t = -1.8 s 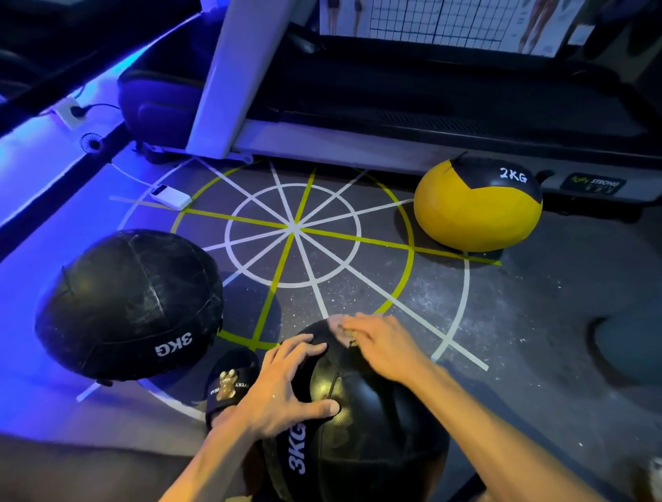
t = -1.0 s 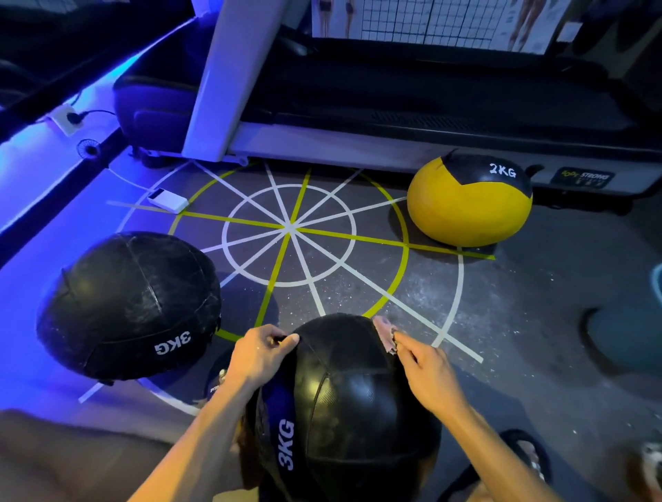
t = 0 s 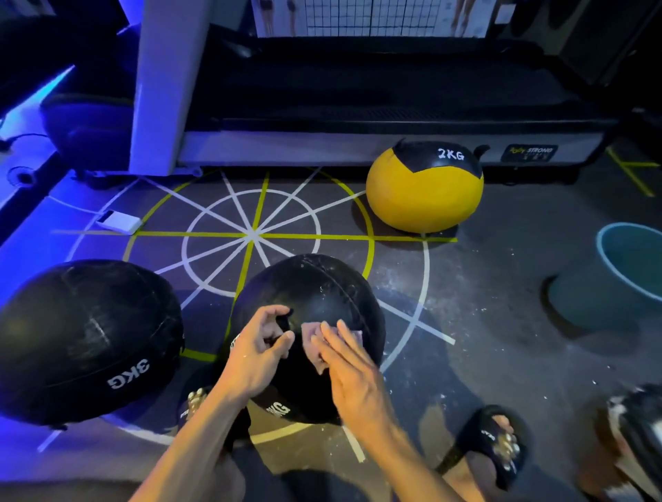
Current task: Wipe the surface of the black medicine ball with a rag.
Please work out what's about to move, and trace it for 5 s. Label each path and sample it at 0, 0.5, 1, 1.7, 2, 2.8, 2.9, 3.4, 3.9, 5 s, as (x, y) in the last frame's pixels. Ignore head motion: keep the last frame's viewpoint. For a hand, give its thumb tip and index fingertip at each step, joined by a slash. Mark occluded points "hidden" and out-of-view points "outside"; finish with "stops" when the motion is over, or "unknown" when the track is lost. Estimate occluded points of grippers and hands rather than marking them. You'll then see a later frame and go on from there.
black 3KG medicine ball: (307, 337) (304, 345) (301, 349) (293, 359) (299, 363) (303, 381) (308, 381) (309, 389) (319, 392) (322, 385)
small pink rag: (319, 343) (346, 301) (325, 289) (315, 300) (317, 285) (303, 300) (310, 296) (292, 319) (313, 301) (283, 316)
left hand: (294, 332)/(290, 312) (300, 354)/(294, 327) (304, 362)/(299, 334) (282, 350)/(258, 307) (291, 364)/(264, 314) (291, 367)/(264, 328) (295, 370)/(268, 330) (306, 384)/(278, 340) (309, 401)/(282, 354) (315, 403)/(288, 356)
right hand: (329, 364)/(313, 336) (361, 317)/(344, 293) (336, 302)/(319, 288) (331, 329)/(308, 298) (333, 295)/(314, 283) (317, 305)/(293, 299) (320, 300)/(296, 295) (311, 319)/(284, 320) (329, 297)/(302, 296) (292, 300)/(274, 311)

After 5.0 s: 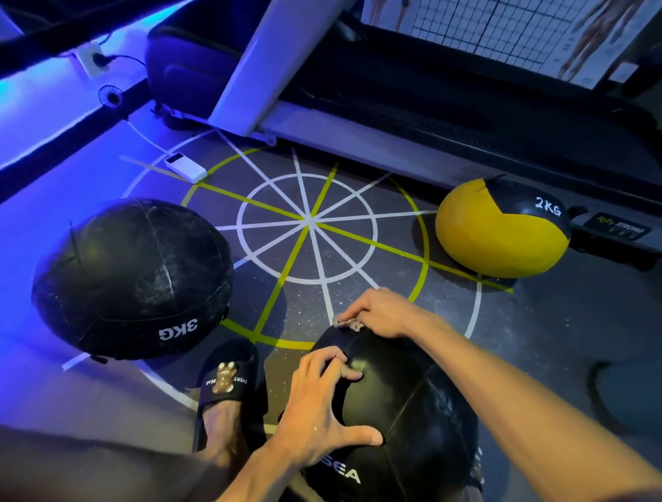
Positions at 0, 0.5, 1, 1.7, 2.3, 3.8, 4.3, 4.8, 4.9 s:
black 3KG medicine ball: (385, 416) (377, 408) (377, 408) (368, 402) (367, 403) (367, 411) (364, 405) stops
small pink rag: (349, 324) (383, 323) (418, 327) (431, 324) (403, 318) (401, 329) (406, 314) (398, 316) (399, 318)
left hand: (386, 439)/(361, 376) (363, 412)/(342, 358) (345, 395)/(330, 347) (363, 399)/(345, 325) (354, 405)/(337, 331) (354, 395)/(338, 324) (356, 394)/(338, 323) (352, 396)/(340, 325) (347, 392)/(334, 323)
right hand: (362, 311)/(340, 315) (399, 337)/(376, 319) (436, 341)/(417, 321) (451, 337)/(437, 319) (423, 325)/(403, 324) (418, 339)/(400, 321) (419, 319)/(406, 332) (411, 320)/(398, 329) (411, 319)/(402, 332)

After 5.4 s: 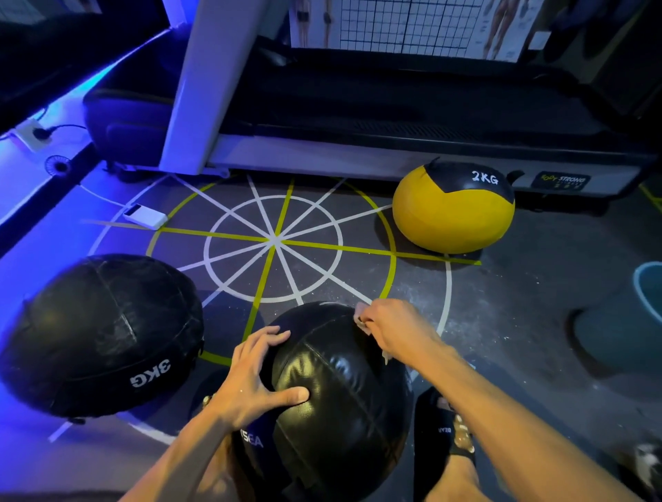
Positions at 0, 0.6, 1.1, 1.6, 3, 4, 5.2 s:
black 3KG medicine ball: (326, 404) (331, 401) (332, 400) (327, 400) (316, 380) (320, 322) (308, 271)
small pink rag: (363, 320) (383, 334) (367, 312) (338, 330) (398, 364) (395, 289) (342, 225)
left hand: (307, 396)/(291, 333) (314, 394)/(300, 332) (321, 392)/(305, 330) (308, 380)/(295, 322) (295, 347)/(288, 308) (304, 279)/(298, 255) (291, 232)/(291, 213)
right hand: (373, 322)/(371, 330) (394, 329)/(389, 344) (378, 308)/(366, 319) (346, 338)/(336, 335) (402, 378)/(403, 350) (409, 290)/(396, 272) (345, 227)/(333, 223)

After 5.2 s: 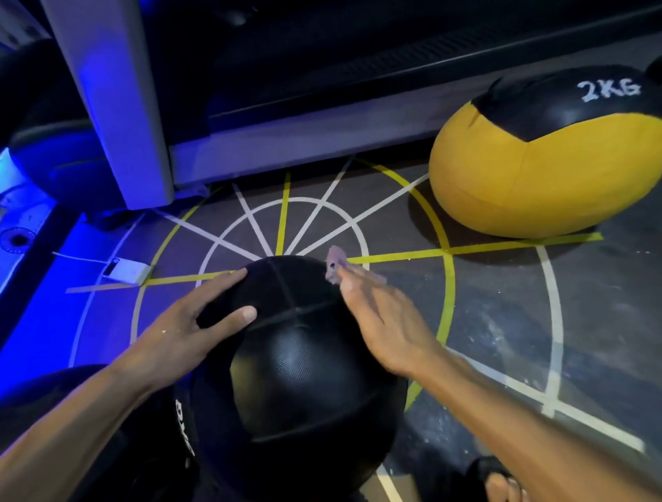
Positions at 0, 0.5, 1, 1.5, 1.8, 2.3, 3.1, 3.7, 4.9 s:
black 3KG medicine ball: (292, 381) (290, 382) (293, 377) (294, 363) (297, 340) (302, 309) (308, 277) (324, 247) (323, 240)
small pink rag: (341, 268) (370, 293) (342, 268) (399, 303) (402, 302) (390, 259) (387, 222) (395, 194) (364, 167)
left hand: (246, 313)/(247, 268) (242, 317)/(241, 274) (254, 307)/(252, 263) (273, 272)/(266, 246) (272, 270)/(277, 236) (283, 199)/(279, 196) (320, 210)/(311, 176) (305, 216)/(299, 174) (310, 191)/(301, 158)
right hand: (345, 278)/(328, 262) (382, 314)/(363, 295) (349, 280)/(337, 261) (422, 288)/(390, 295) (425, 282)/(392, 286) (412, 277)/(393, 253) (384, 251)/(386, 216) (403, 228)/(400, 190) (366, 191)/(371, 157)

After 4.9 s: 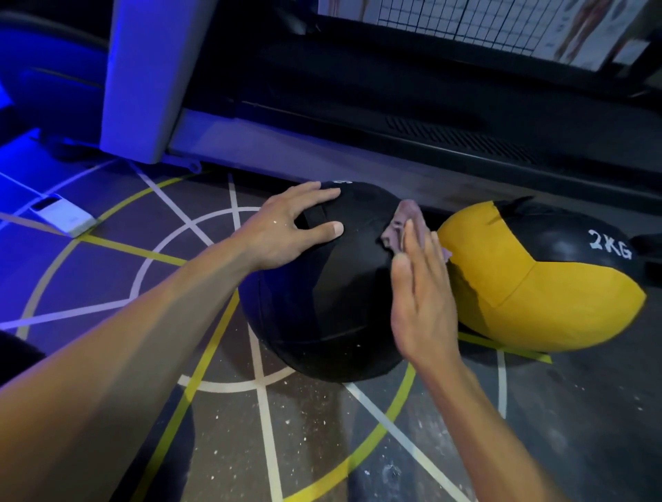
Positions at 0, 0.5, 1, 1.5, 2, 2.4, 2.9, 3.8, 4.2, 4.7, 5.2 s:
black 3KG medicine ball: (333, 281) (337, 288) (342, 290) (340, 283) (342, 273) (347, 266) (351, 269) (347, 336) (319, 386) (319, 379) (319, 389)
small pink rag: (407, 228) (417, 216) (403, 222) (450, 268) (431, 272) (357, 296) (391, 290) (466, 332) (417, 309) (370, 327) (293, 410)
left hand: (340, 226)/(340, 189) (331, 245)/(332, 203) (336, 255)/(337, 208) (325, 232)/(325, 195) (333, 208)/(330, 179) (347, 191)/(341, 170) (340, 216)/(344, 190) (394, 247)/(376, 244) (338, 254)/(341, 249) (277, 273)/(286, 256) (280, 281)/(287, 260)
right hand: (403, 253)/(414, 219) (415, 231)/(418, 206) (386, 248)/(389, 210) (441, 292)/(451, 263) (405, 307)/(433, 271) (363, 336)/(370, 291) (389, 321)/(407, 280) (462, 363)/(470, 322) (427, 332)/(420, 299) (367, 365)/(346, 318) (304, 463)/(263, 415)

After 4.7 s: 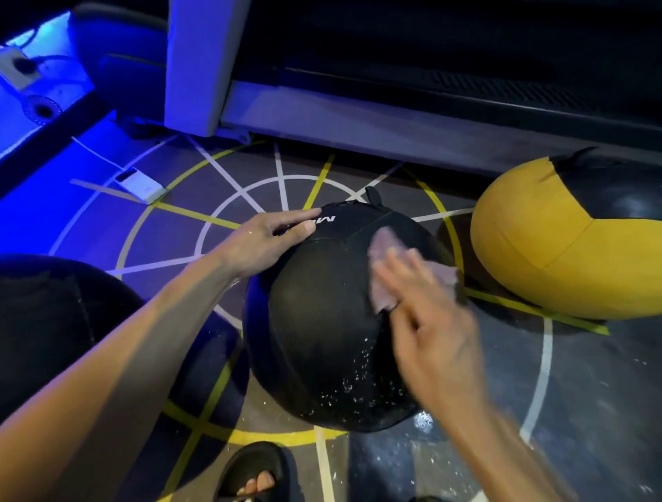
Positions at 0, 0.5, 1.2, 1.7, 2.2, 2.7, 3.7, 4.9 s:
black 3KG medicine ball: (352, 316) (351, 321) (357, 334) (364, 340) (366, 336) (367, 321) (357, 310) (354, 324)
small pink rag: (398, 269) (327, 335) (357, 252) (419, 246) (302, 365) (342, 388) (445, 301) (371, 310)
left hand: (315, 223)/(324, 210) (317, 228)/(325, 213) (297, 231)/(325, 231) (249, 244)/(294, 248) (253, 240)/(305, 258) (301, 245)/(312, 222) (327, 262)/(341, 227) (298, 299)/(300, 254)
right hand: (394, 303)/(377, 261) (336, 377)/(302, 336) (360, 274)/(340, 254) (441, 272)/(415, 231) (297, 421)/(275, 391) (314, 435)/(294, 410) (446, 336)/(446, 294) (340, 340)/(326, 301)

